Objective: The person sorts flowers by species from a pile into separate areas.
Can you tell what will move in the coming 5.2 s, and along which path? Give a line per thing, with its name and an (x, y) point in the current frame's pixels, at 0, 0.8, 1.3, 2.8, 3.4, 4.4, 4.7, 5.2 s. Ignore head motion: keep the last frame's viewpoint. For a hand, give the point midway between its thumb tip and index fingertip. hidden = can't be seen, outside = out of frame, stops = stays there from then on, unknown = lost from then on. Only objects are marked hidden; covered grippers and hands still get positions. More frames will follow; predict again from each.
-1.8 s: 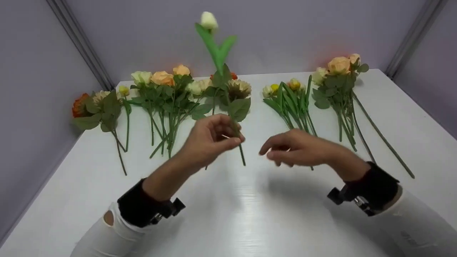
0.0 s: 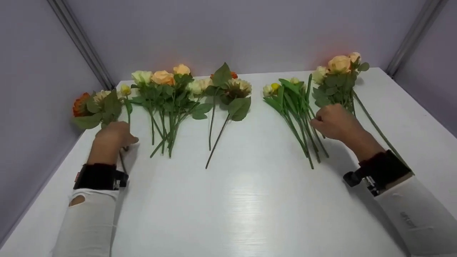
cream sunflower: (110, 119) (117, 119) (115, 97) (235, 102) (226, 93) (218, 101) (216, 110) (207, 115)
left hand: (137, 140) (131, 146) (131, 118) (244, 137) (237, 133) (214, 123) (217, 134) (218, 145)
right hand: (318, 124) (313, 141) (314, 135) (251, 183) (252, 163) (256, 163) (256, 164) (255, 167)

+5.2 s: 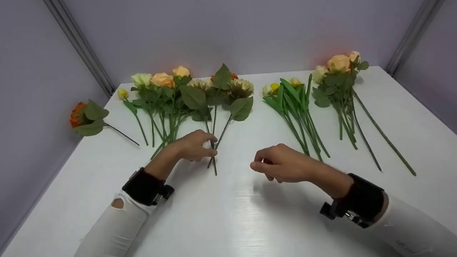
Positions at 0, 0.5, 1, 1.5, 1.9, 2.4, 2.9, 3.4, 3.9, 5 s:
white rose: (180, 114) (180, 114) (180, 114) (170, 113) (155, 80) (216, 80) (212, 92) (222, 86) (331, 54) (330, 104)
left hand: (218, 146) (207, 141) (167, 145) (163, 134) (188, 115) (247, 145) (245, 136) (242, 132) (141, 124) (117, 116)
right hand: (255, 168) (255, 170) (255, 171) (255, 172) (254, 171) (252, 171) (253, 166) (262, 146) (333, 96) (348, 125)

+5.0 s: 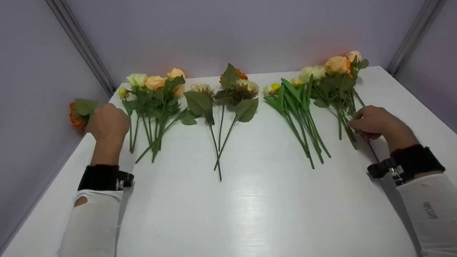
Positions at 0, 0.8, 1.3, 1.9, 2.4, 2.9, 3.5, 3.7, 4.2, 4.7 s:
orange sunflower: (94, 119) (262, 77) (323, 93) (303, 87) (290, 93) (226, 97) (212, 105) (211, 109) stops
left hand: (118, 116) (223, 138) (252, 155) (262, 158) (260, 162) (227, 144) (206, 144) (204, 149) stops
right hand: (349, 126) (284, 117) (279, 124) (270, 135) (267, 144) (339, 120) (352, 133) stops

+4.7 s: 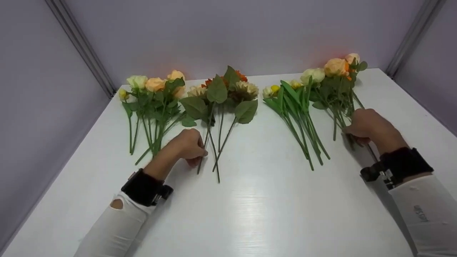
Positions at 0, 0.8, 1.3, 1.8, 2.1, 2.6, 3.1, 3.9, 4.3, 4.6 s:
peach rose: (163, 115) (163, 115) (163, 114) (162, 110) (156, 96) (278, 110) (293, 105) (343, 92) (340, 101) (340, 104)
left hand: (205, 154) (156, 145) (159, 144) (156, 136) (170, 121) (253, 160) (258, 173) (169, 130) (170, 141) (163, 139)
right hand: (347, 135) (343, 127) (340, 128) (339, 127) (335, 126) (269, 135) (268, 141) (348, 108) (345, 123) (345, 126)

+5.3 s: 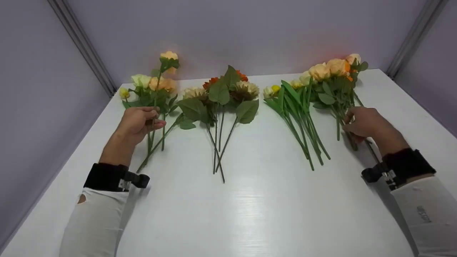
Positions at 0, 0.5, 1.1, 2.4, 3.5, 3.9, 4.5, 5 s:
peach rose: (158, 89) (160, 74) (208, 82) (341, 71) (342, 92) stops
white rose: (145, 106) (145, 106) (145, 106) (145, 106) (137, 108) (147, 60) (219, 95) (221, 100)
left hand: (159, 110) (193, 109) (248, 141) (153, 124) (139, 132) (186, 112) (255, 159) (245, 140)
right hand: (343, 125) (318, 121) (259, 173) (340, 113) (347, 131) (313, 126) (257, 176) (257, 182)

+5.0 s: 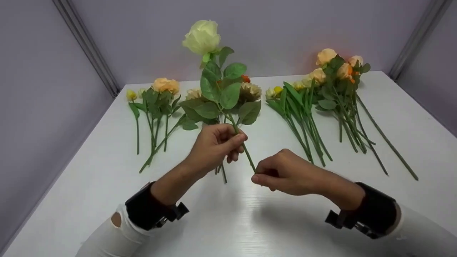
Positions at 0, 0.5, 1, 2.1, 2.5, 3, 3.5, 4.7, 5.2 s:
white rose: (224, 101) (231, 106) (225, 103) (349, 91) (352, 97) stops
yellow tulip: (137, 119) (137, 119) (137, 119) (137, 119) (136, 121) (126, 112) (222, 57) (311, 110) (313, 118)
right hand: (259, 183) (258, 176) (262, 169) (354, 125) (355, 133) (351, 124) (285, 130) (316, 131) (315, 135)

